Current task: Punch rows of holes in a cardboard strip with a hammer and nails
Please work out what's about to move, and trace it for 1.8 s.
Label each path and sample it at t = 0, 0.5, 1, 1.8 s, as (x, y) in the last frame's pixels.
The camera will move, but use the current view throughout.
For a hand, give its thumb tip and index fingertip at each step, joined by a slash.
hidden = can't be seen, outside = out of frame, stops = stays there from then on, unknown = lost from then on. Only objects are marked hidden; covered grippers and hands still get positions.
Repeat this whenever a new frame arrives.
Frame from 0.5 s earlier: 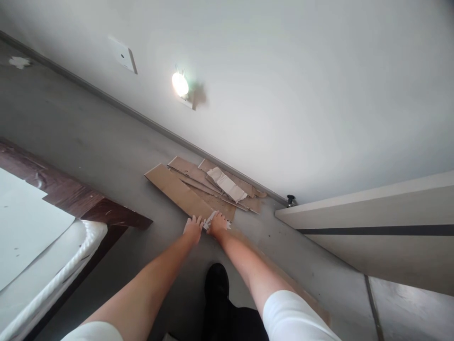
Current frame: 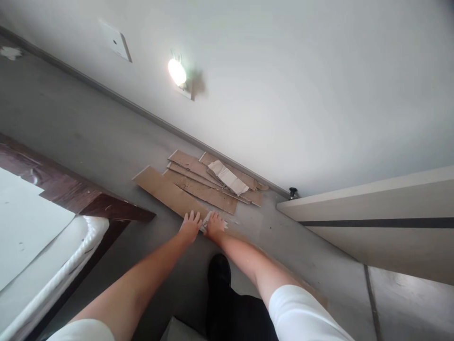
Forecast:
long cardboard-covered plank bundle: (219, 227) (223, 237) (219, 233) (216, 228)
left hand: (197, 233)/(203, 221) (190, 247)/(199, 228) (189, 241)/(200, 224) (198, 230)/(205, 218)
right hand: (206, 234)/(212, 211) (221, 255)/(219, 224) (210, 245)/(209, 220) (204, 226)/(211, 211)

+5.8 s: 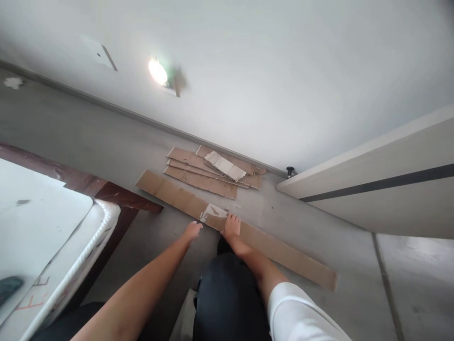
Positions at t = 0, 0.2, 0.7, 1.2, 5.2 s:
long cardboard-covered plank bundle: (224, 222) (224, 221) (224, 218) (216, 215) (220, 215)
left hand: (204, 225)/(203, 222) (204, 225)/(203, 225) (208, 220)/(205, 217) (201, 209)/(206, 202) (204, 214)/(199, 213)
right hand: (223, 231)/(230, 213) (223, 232)/(230, 213) (225, 232)/(229, 212) (207, 225)/(211, 202) (209, 221)/(213, 201)

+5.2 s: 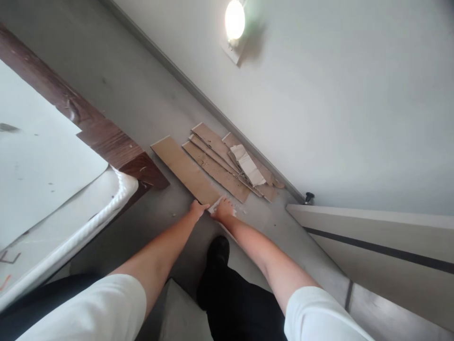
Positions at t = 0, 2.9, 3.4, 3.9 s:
long cardboard-covered plank bundle: (226, 213) hidden (232, 207) (227, 210)
right hand: (213, 216)/(223, 195) (205, 266)/(215, 253) (228, 233)/(228, 229) (218, 219)/(233, 202)

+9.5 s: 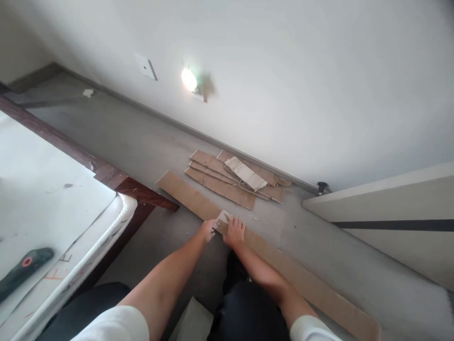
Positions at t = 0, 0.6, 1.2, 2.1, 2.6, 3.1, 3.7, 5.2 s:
long cardboard-covered plank bundle: (233, 229) (235, 228) (237, 219) (244, 221) (243, 218) (243, 217) (243, 214) (248, 219)
left hand: (220, 219)/(220, 221) (210, 223)/(205, 221) (218, 209)/(211, 209) unknown
right hand: (225, 237)/(232, 216) (233, 241)/(231, 215) (237, 223)/(236, 209) (248, 242)/(246, 242) unknown

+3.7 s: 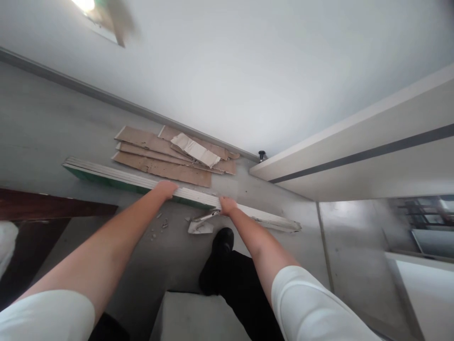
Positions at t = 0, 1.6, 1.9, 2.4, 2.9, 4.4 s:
long cardboard-covered plank bundle: (201, 199) (206, 203) (206, 202) (207, 203) (199, 203) (191, 212)
left hand: (170, 196)/(175, 191) (192, 204)/(201, 192) (192, 204)/(201, 192) (194, 204)/(201, 193) (182, 211)/(188, 199) (111, 258)/(114, 246)
right hand: (220, 213)/(219, 201) (218, 209)/(212, 213) (219, 210)/(211, 213) (217, 211)/(211, 212) (211, 212)/(216, 211) (197, 198)/(199, 194)

